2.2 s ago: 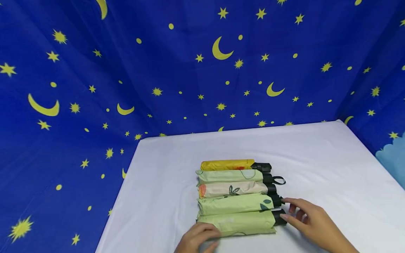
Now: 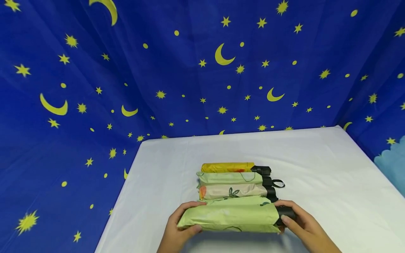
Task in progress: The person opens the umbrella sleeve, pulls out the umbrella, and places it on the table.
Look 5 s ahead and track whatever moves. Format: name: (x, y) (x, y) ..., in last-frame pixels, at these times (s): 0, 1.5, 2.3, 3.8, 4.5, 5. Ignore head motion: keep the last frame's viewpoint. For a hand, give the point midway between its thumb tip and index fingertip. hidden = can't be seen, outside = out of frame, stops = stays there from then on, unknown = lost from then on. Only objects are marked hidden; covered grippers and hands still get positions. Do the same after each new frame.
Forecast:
black folding umbrella with green striped tip: (242, 217) (250, 218) (258, 218) (279, 225) (291, 225) (309, 225)
green umbrella sleeve with small leaves: (229, 217) (222, 219) (218, 219) (218, 225) (211, 222) (195, 218)
left hand: (198, 212) (188, 215) (181, 215) (177, 217) (170, 217) (155, 215)
right hand: (278, 209) (289, 212) (297, 211) (321, 220) (334, 221) (359, 222)

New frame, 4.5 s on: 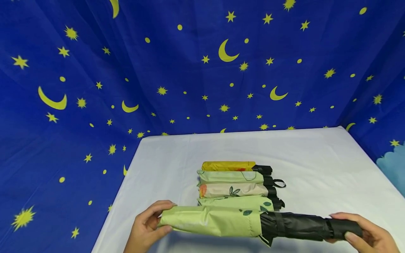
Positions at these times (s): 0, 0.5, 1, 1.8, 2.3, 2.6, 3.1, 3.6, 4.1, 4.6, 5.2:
black folding umbrella with green striped tip: (292, 226) (311, 226) (310, 234) (300, 235) (294, 234) stops
green umbrella sleeve with small leaves: (211, 221) (194, 217) (193, 221) (196, 229) (198, 234) stops
black folding umbrella with orange patterned tip: (241, 202) (241, 202) (241, 202) (241, 202) (241, 202) (241, 202) (242, 203) (242, 205) (240, 200) (246, 192) (242, 203)
pale green umbrella sleeve with large leaves: (235, 202) (235, 202) (235, 202) (235, 202) (235, 202) (235, 202) (237, 203) (237, 205) (235, 199) (240, 192) (235, 203)
left hand: (169, 215) (154, 213) (154, 218) (164, 225) (174, 212) (196, 202) (206, 207) (206, 208) (201, 201) (196, 193) (196, 201)
right hand: (336, 222) (361, 224) (357, 233) (335, 235) (329, 222) (307, 208) (273, 203) (272, 204) (274, 202) (284, 193) (278, 203)

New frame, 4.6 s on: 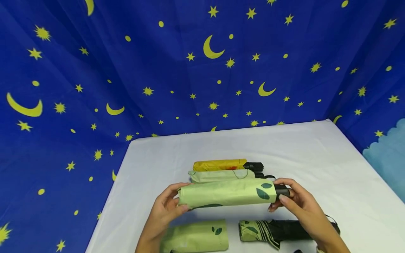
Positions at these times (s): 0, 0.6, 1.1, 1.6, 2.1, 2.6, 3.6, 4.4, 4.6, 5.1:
black folding umbrella with orange patterned tip: (235, 193) (232, 204) (232, 207) (231, 208) (236, 209) (244, 209) (254, 210) (259, 210) (260, 210) (265, 210)
pale green umbrella sleeve with large leaves: (227, 193) (223, 204) (221, 207) (217, 209) (215, 211) (218, 210) (207, 211) (206, 212) (202, 211) (200, 211)
left hand: (186, 196) (186, 204) (184, 207) (181, 209) (179, 208) (175, 208) (165, 209) (160, 210) stops
right hand: (275, 190) (269, 201) (272, 203) (272, 203) (278, 204) (286, 204) (292, 203) (297, 205) (298, 205) (302, 205)

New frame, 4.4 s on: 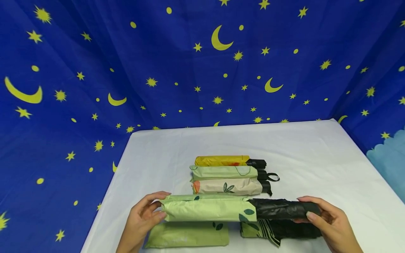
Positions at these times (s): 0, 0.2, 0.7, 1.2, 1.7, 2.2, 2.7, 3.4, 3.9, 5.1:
black folding umbrella with orange patterned tip: (262, 209) (263, 209) (268, 208) (272, 208) (277, 209) (282, 209) (284, 208) (289, 209) (284, 208) (279, 209)
pale green umbrella sleeve with large leaves: (209, 209) (204, 207) (201, 203) (198, 203) (199, 203) (194, 202) (189, 201) (187, 203) (194, 205) (205, 211)
left hand: (162, 204) (161, 204) (160, 204) (157, 203) (156, 203) (153, 202) (150, 202) (151, 204) (161, 206) (198, 187)
right hand: (301, 204) (302, 205) (306, 205) (313, 206) (316, 207) (321, 207) (323, 207) (326, 208) (312, 204) (269, 189)

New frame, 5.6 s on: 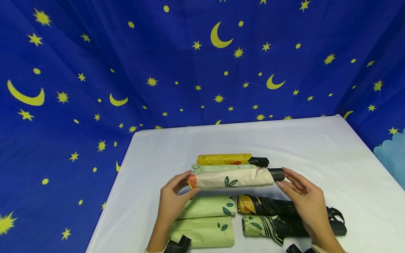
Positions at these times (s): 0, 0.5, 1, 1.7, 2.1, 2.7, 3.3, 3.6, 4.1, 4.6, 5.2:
black folding umbrella with yellow tip: (237, 179) (240, 192) (226, 201) (223, 205) (227, 202) (238, 203) (244, 203) (251, 203) (256, 203) (258, 203) (264, 204)
cream floral umbrella sleeve: (231, 179) (231, 192) (216, 201) (211, 204) (209, 202) (213, 202) (211, 202) (208, 202) (204, 201) (203, 201) (200, 201)
left hand: (195, 181) (187, 187) (186, 194) (180, 200) (179, 198) (172, 196) (166, 199) (162, 199) (159, 197) (156, 197) (153, 198)
right hand: (279, 175) (284, 189) (268, 196) (264, 200) (269, 199) (281, 198) (289, 199) (293, 200) (300, 200) (301, 200) (305, 200)

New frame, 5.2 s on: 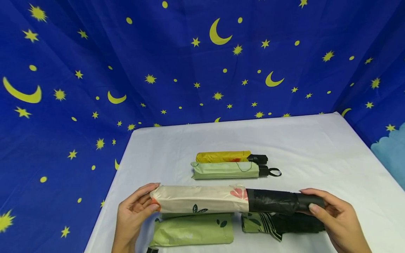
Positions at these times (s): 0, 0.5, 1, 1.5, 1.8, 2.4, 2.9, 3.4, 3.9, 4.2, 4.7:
black folding umbrella with yellow tip: (263, 200) (268, 200) (272, 201) (278, 197) (283, 194) (280, 183) (265, 186) stops
cream floral umbrella sleeve: (199, 199) (195, 199) (191, 200) (181, 194) (178, 190) (197, 185) (197, 186) (197, 186) (197, 186) (197, 186) hidden
folding umbrella in mint green sleeve: (230, 170) (230, 170) (230, 170) (230, 170) (230, 170) (230, 170) (230, 170) (230, 169) (230, 168) (231, 159) (228, 181)
left hand: (153, 196) (150, 196) (147, 198) (138, 192) (137, 187) (163, 179) (165, 173) (195, 163) (198, 167) (191, 160) (183, 157)
right hand: (304, 196) (310, 197) (314, 197) (321, 194) (326, 189) (310, 181) (301, 182) (261, 170) (264, 170) (273, 156) (274, 165)

